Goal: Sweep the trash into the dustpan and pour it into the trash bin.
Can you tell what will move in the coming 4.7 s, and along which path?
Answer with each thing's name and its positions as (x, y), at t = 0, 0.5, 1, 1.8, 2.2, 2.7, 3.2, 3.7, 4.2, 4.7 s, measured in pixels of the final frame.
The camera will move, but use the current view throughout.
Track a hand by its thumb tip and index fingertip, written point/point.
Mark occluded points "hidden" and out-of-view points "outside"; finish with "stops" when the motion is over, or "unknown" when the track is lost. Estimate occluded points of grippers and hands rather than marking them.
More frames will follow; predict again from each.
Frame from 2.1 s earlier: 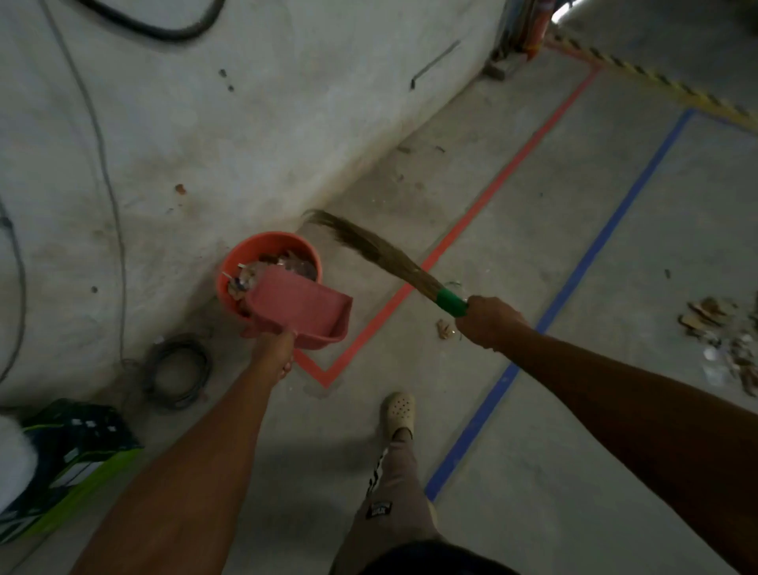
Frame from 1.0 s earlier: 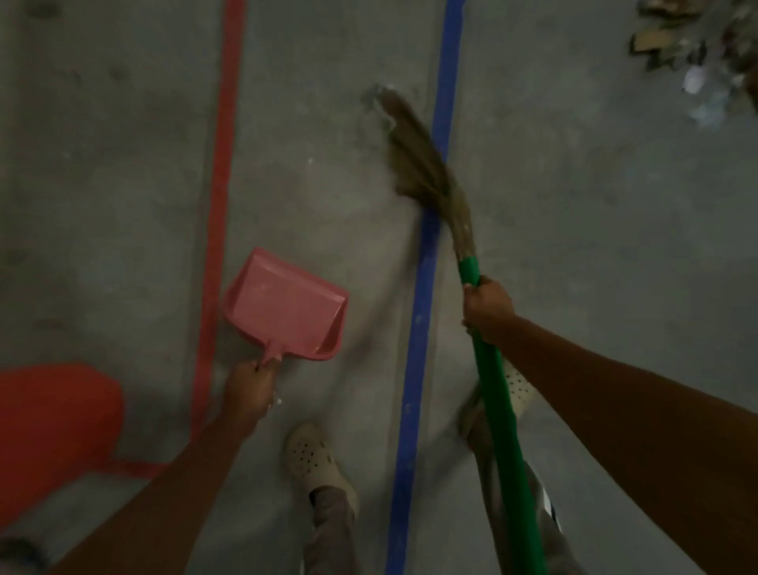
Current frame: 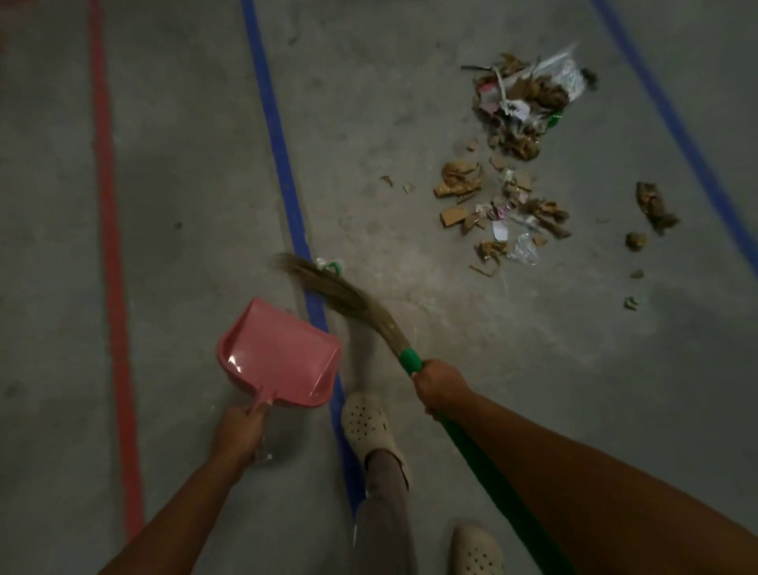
pink plastic dustpan: (281, 354) (333, 234) (379, 154) (495, 155) (553, 135) (535, 101) (523, 102) (478, 64) (436, 39) (468, 9)
grass broom with green handle: (407, 356) (522, 244) (474, 234) (580, 266) (671, 263) (619, 226) (542, 259) (477, 230) (450, 181) (473, 143)
left hand: (271, 393)/(265, 428) (310, 269)/(300, 288) (355, 172)/(336, 189) (454, 162)/(439, 171) (502, 138)/(488, 148) (489, 92)/(473, 97) (475, 85)/(464, 89) (440, 41)/(419, 46) (412, 13)/(391, 17) outside
right hand: (417, 373)/(423, 375) (525, 270)/(530, 267) (479, 245)/(478, 250) (586, 289)/(599, 286) (657, 279)/(672, 286) (619, 239)/(634, 249) (523, 254)/(519, 271) (451, 225)/(455, 249) (430, 173)/(432, 193) (452, 138)/(463, 156)

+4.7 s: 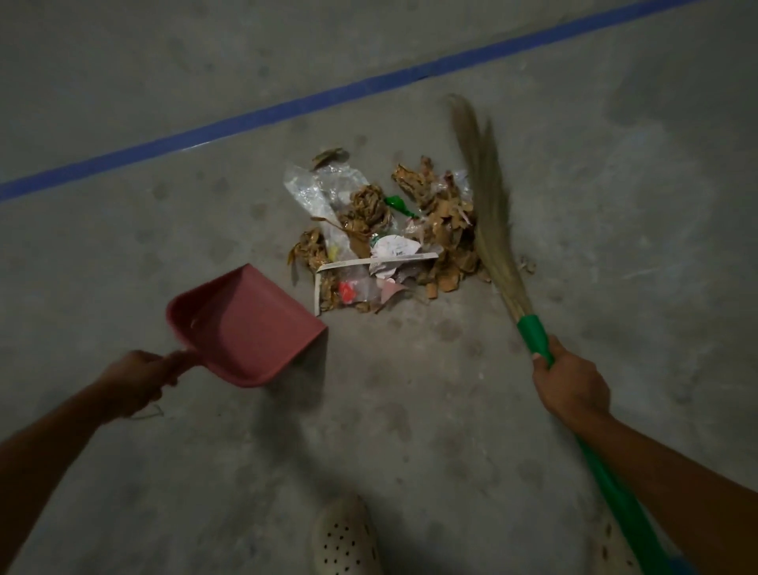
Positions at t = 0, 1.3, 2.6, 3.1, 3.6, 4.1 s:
pink plastic dustpan: (245, 326) (481, 254) hidden hidden hidden hidden
grass broom with green handle: (528, 320) (659, 400) hidden hidden hidden hidden
large pile of paper and plastic trash: (381, 235) (385, 175) hidden hidden hidden outside
left hand: (181, 347)/(171, 387) (465, 296)/(371, 399) unknown
right hand: (539, 354)/(552, 335) (738, 502)/(721, 412) unknown

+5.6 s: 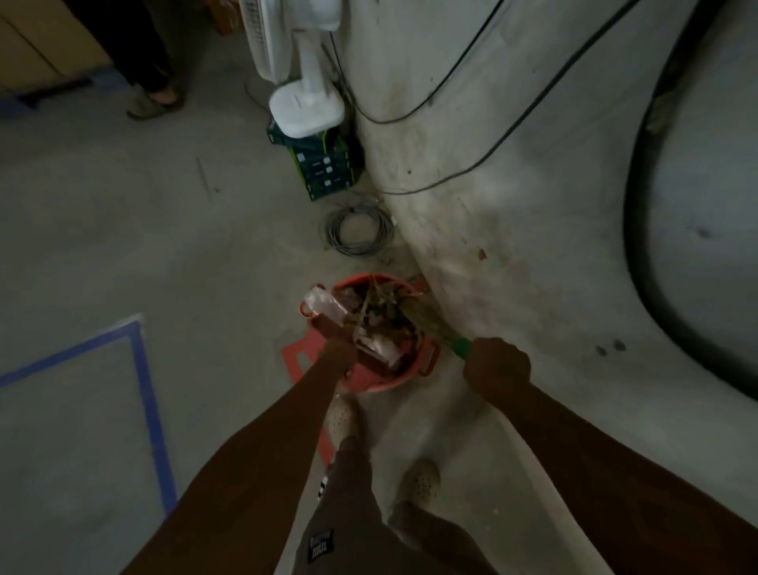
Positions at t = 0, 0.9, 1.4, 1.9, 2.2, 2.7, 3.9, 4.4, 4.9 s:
pink plastic dustpan: (352, 347) (280, 396) (274, 399) (127, 432) (64, 352) (128, 226) (231, 287) (172, 410) (163, 523)
grass broom with green handle: (456, 344) (450, 418) (460, 456) (362, 419) (249, 380) (220, 280) (219, 369) outside outside
small clear and green wrapper: hidden hidden hidden hidden hidden hidden (330, 357) (284, 561) (284, 561)
left hand: (351, 339)/(354, 347) (326, 420)/(302, 365) (272, 414)/(283, 437) (131, 458)/(145, 486) (59, 374)/(71, 403) (117, 249)/(116, 265) (217, 286)/(203, 289) (160, 400)/(148, 394) (154, 504)/(140, 494)
right hand: (475, 356)/(479, 363) (477, 437)/(489, 445) (480, 489)/(498, 510) (361, 445)/(375, 439) (220, 390)/(265, 374) (210, 294)/(204, 298) (198, 372)/(195, 378) (62, 572)/(54, 574) outside

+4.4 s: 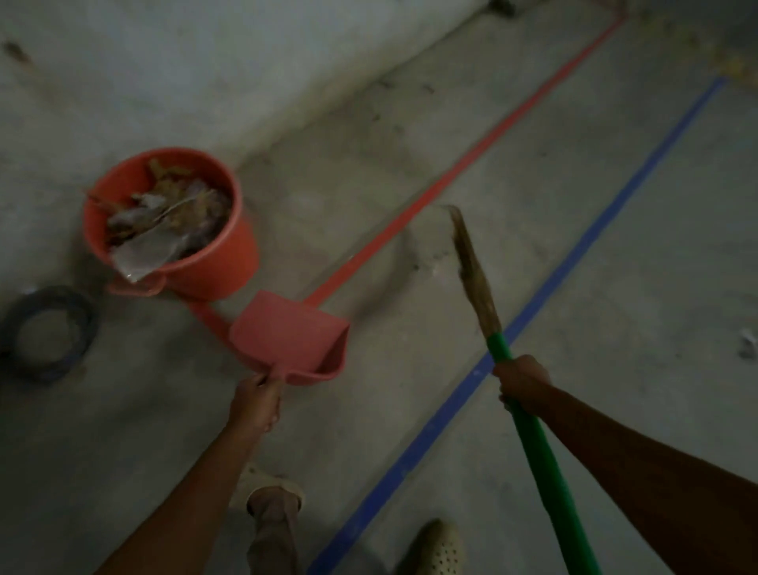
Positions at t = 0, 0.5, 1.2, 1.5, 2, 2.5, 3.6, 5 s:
pink plastic dustpan: (290, 338) (407, 283) (547, 257) (693, 268) outside outside outside outside
grass broom with green handle: (495, 338) (533, 319) (618, 318) outside outside outside outside outside
small clear and green wrapper: (429, 263) (429, 263) (560, 254) (732, 287) hidden hidden hidden hidden
left hand: (283, 363)/(281, 391) (396, 305)/(395, 328) (536, 273)/(537, 283) (685, 279)/(680, 291) outside outside/(751, 363) outside outside
right hand: (498, 371)/(505, 380) (542, 353)/(545, 359) (618, 337)/(618, 346) outside outside outside outside outside

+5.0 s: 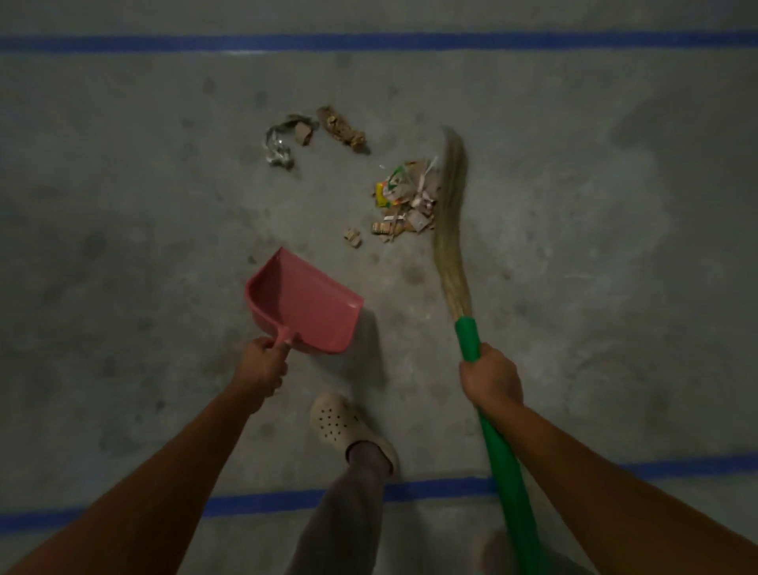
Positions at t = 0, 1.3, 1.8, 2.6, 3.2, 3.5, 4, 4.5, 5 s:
pink plastic dustpan: (304, 302) (362, 255) (291, 252) (220, 150) (259, 167) (286, 180) (252, 195) (246, 186) (320, 241)
grass broom with green handle: (464, 321) (492, 307) (453, 297) (336, 219) (333, 249) (354, 263) (351, 245) (369, 233) (419, 302)
small pile of cardboard scraps and wrappers: (403, 202) (359, 231) (305, 237) (271, 168) (298, 188) (317, 195) (285, 213) (278, 203) (337, 246)
left hand: (291, 329)/(288, 351) (336, 284)/(331, 299) (254, 288)/(255, 303) (175, 149)/(167, 170) (223, 183)/(213, 195) (254, 221)/(247, 218) (221, 246)/(216, 244) (217, 223)/(208, 226) (271, 270)/(268, 268)
right hand: (467, 362)/(474, 361) (501, 353)/(514, 325) (460, 331)/(466, 319) (331, 249)/(348, 240) (330, 284)/(352, 264) (358, 288)/(376, 282) (362, 267)/(380, 258) (374, 248)/(383, 260) (417, 328)/(434, 330)

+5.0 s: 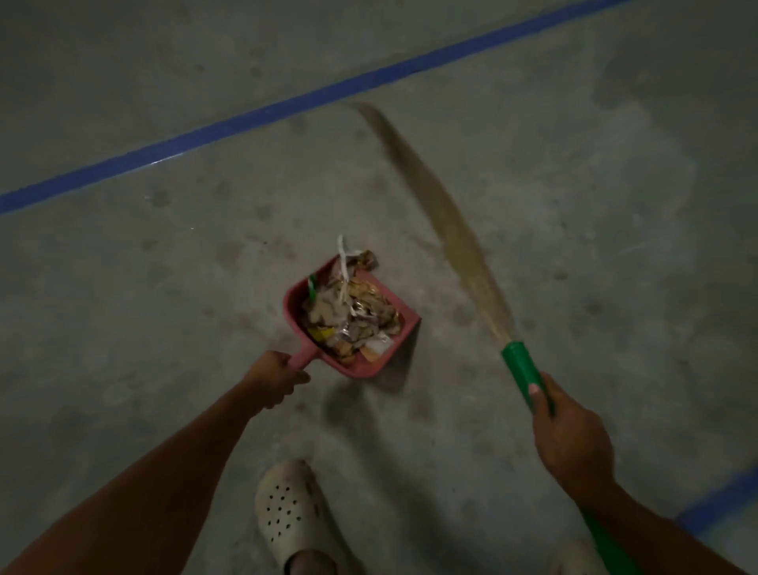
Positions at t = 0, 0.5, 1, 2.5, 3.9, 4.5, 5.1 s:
pink plastic dustpan: (349, 318) (392, 311) (353, 327) (280, 333) (168, 399) (191, 342) (236, 182)
grass broom with green handle: (513, 347) (552, 406) (507, 385) (525, 499) (329, 344) (301, 358) (604, 458)
small pile of cardboard scraps and wrappers: (349, 314) (397, 303) (360, 322) (258, 321) (161, 398) (191, 338) (217, 170)
left hand: (305, 377)/(298, 375) (372, 374)/(364, 378) (333, 395)/(326, 402) (214, 503)/(209, 502) (150, 517)/(140, 527) (168, 421)/(167, 421) (170, 457)/(159, 471)
right hand: (537, 386)/(543, 376) (587, 441)/(586, 423) (537, 412)/(537, 398) outside/(596, 525) (353, 357)/(368, 341) (322, 367)/(341, 369) outside

